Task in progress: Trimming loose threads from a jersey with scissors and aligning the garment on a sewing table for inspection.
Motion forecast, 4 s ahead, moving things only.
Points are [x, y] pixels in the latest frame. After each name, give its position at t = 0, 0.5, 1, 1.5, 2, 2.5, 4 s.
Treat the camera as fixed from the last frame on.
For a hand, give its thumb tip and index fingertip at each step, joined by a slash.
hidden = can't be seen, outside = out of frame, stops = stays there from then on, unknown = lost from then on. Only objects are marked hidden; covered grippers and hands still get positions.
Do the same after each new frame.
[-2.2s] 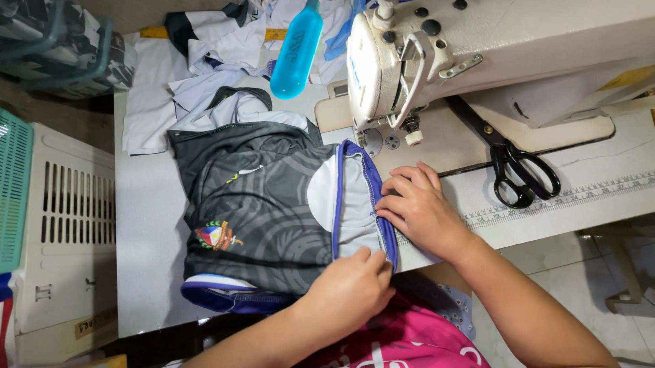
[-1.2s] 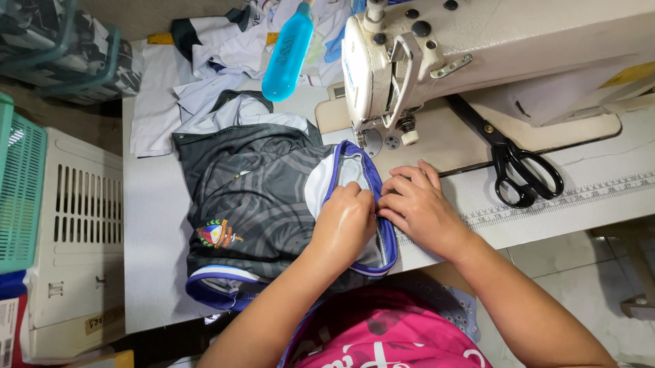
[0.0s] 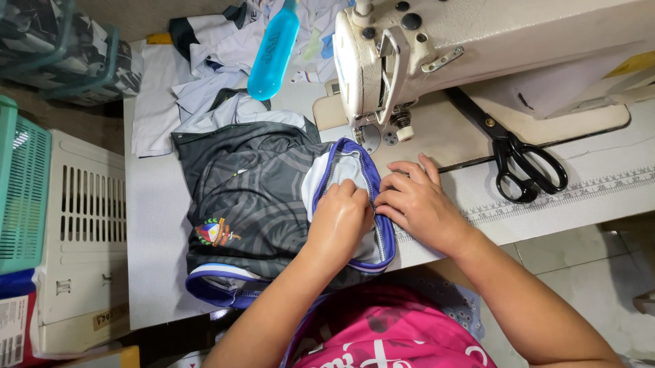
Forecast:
dark gray jersey with purple trim: [276, 213] [276, 212] [274, 212] [273, 211] [273, 210] [270, 206] [273, 186]
left hand: [364, 212]/[359, 209] [365, 210]/[361, 206] [368, 208]/[368, 208] [367, 206]/[368, 202] [360, 188]/[359, 166] [360, 179]/[352, 148] [355, 151]/[351, 121]
right hand: [377, 210]/[383, 205] [376, 210]/[379, 198] [388, 205]/[388, 190] [395, 217]/[379, 214] [400, 217]/[379, 213] [401, 209]/[377, 205] [397, 185]/[372, 180]

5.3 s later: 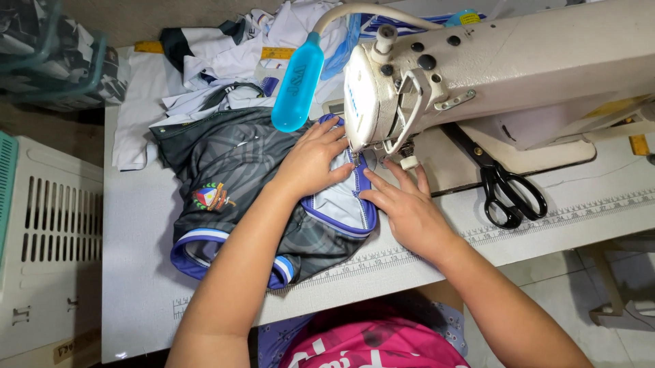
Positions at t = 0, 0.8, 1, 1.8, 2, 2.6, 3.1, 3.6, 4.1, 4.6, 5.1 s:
left hand: [352, 169]/[352, 141] [352, 216]/[356, 198] [349, 210]/[356, 190] [355, 194]/[354, 192] [354, 195]/[353, 192] [353, 189]/[350, 177] [352, 190]/[350, 183] [351, 190]/[349, 183] [352, 191]/[351, 184] [353, 191]/[349, 175] [345, 171]/[346, 148]
right hand: [392, 206]/[364, 197] [395, 208]/[362, 198] [396, 210]/[362, 199] [386, 192]/[378, 183] [365, 196]/[365, 192] [367, 196]/[366, 192] [369, 195]/[365, 181] [372, 197]/[365, 188] [371, 197]/[363, 186] [372, 197]/[365, 187] [373, 201]/[367, 192]

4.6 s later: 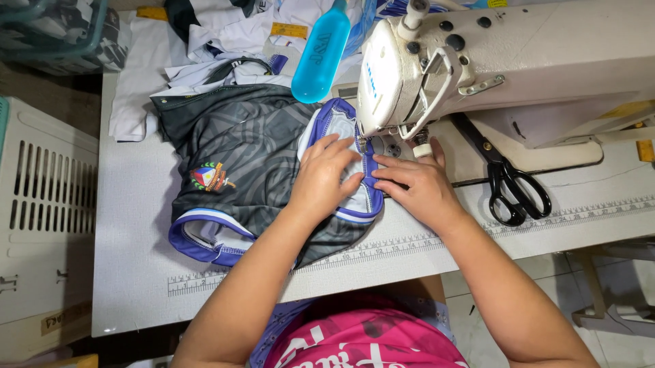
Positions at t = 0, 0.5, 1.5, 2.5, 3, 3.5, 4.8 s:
left hand: [359, 177]/[357, 160] [353, 156]/[356, 132] [361, 185]/[358, 178] [350, 195]/[355, 184] [349, 196]/[355, 185] [349, 190]/[354, 175] [356, 185]/[349, 171]
right hand: [379, 184]/[373, 174] [379, 188]/[374, 179] [394, 191]/[371, 188] [400, 195]/[370, 188] [400, 194]/[370, 188] [403, 185]/[372, 178] [425, 180]/[397, 154]

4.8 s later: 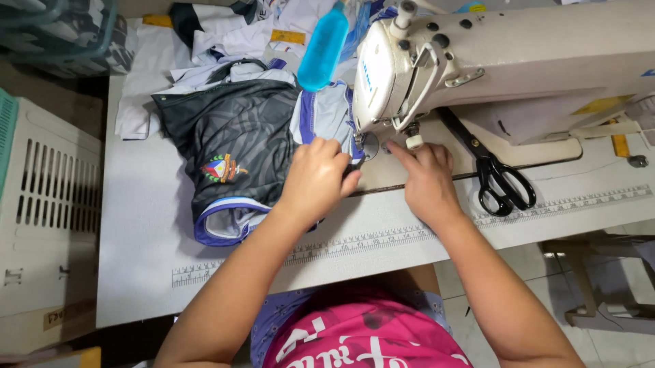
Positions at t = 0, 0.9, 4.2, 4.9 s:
dark gray jersey with purple trim: [258, 158] [258, 152] [248, 154] [218, 159]
left hand: [353, 174]/[347, 162] [355, 151]/[351, 134] [356, 148]/[352, 119] [308, 152]/[314, 128]
right hand: [417, 170]/[391, 146] [486, 195]/[503, 173] [605, 170]/[595, 161] [487, 196]/[505, 185]

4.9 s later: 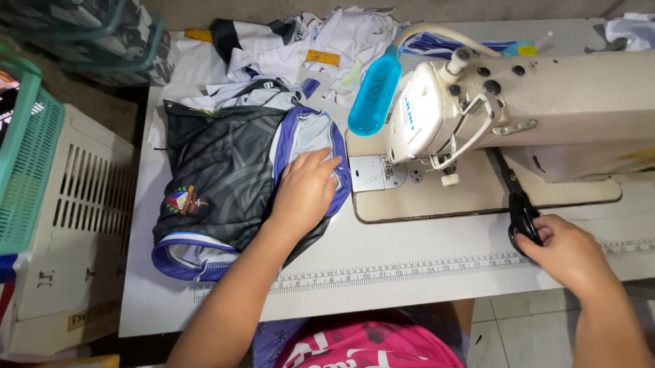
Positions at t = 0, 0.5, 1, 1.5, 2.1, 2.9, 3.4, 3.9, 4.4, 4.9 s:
dark gray jersey with purple trim: [244, 184] [243, 186] [244, 183] [245, 183] [241, 188] [252, 200] [242, 210] [238, 207] [241, 207] [255, 266]
black tailor's scissors: [516, 194] [416, 290] [386, 252] [381, 242] [449, 263] [492, 202] stops
left hand: [333, 182]/[341, 158] [324, 176]/[330, 177] [325, 176]/[330, 177] [326, 179]/[331, 178] [316, 191]/[315, 190] [263, 234]/[268, 227] [219, 258]/[234, 251] [270, 251]/[269, 238] [265, 230]/[274, 228] [304, 302]/[305, 309]
right hand: [516, 240]/[535, 228] [457, 345]/[421, 327] [409, 274]/[391, 285] [394, 264]/[387, 277] [455, 317]/[462, 297] [394, 253]/[387, 241] [308, 219]/[308, 240] [297, 241]/[299, 240] [298, 230]/[300, 226] [343, 321]/[348, 320]

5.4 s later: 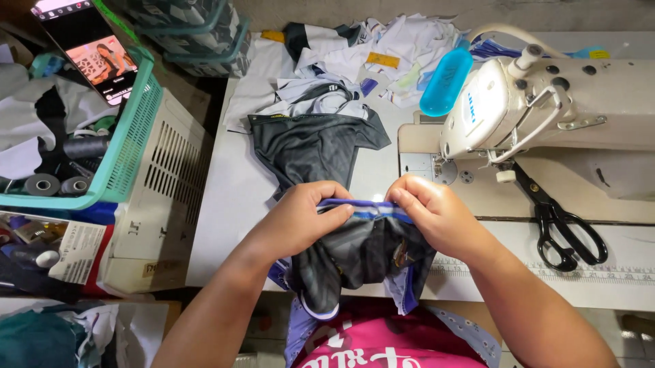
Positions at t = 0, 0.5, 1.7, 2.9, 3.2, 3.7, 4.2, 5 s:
dark gray jersey with purple trim: [338, 210] [339, 205] [340, 206] [343, 213] [382, 220] [398, 219] [409, 217] [408, 219]
left hand: [350, 209]/[354, 210] [365, 226]/[372, 220] [374, 223]/[387, 223] [369, 228]/[365, 232] [383, 248]/[378, 256] [390, 204]/[391, 209] [404, 226]/[402, 233] [437, 249]/[432, 243]
right hand: [395, 190]/[388, 204] [396, 207]/[396, 215] [390, 213]/[388, 214] [423, 254]/[411, 228] [530, 309]/[487, 256] [509, 226]/[505, 221] [547, 215]/[536, 227] [553, 208]/[542, 219]

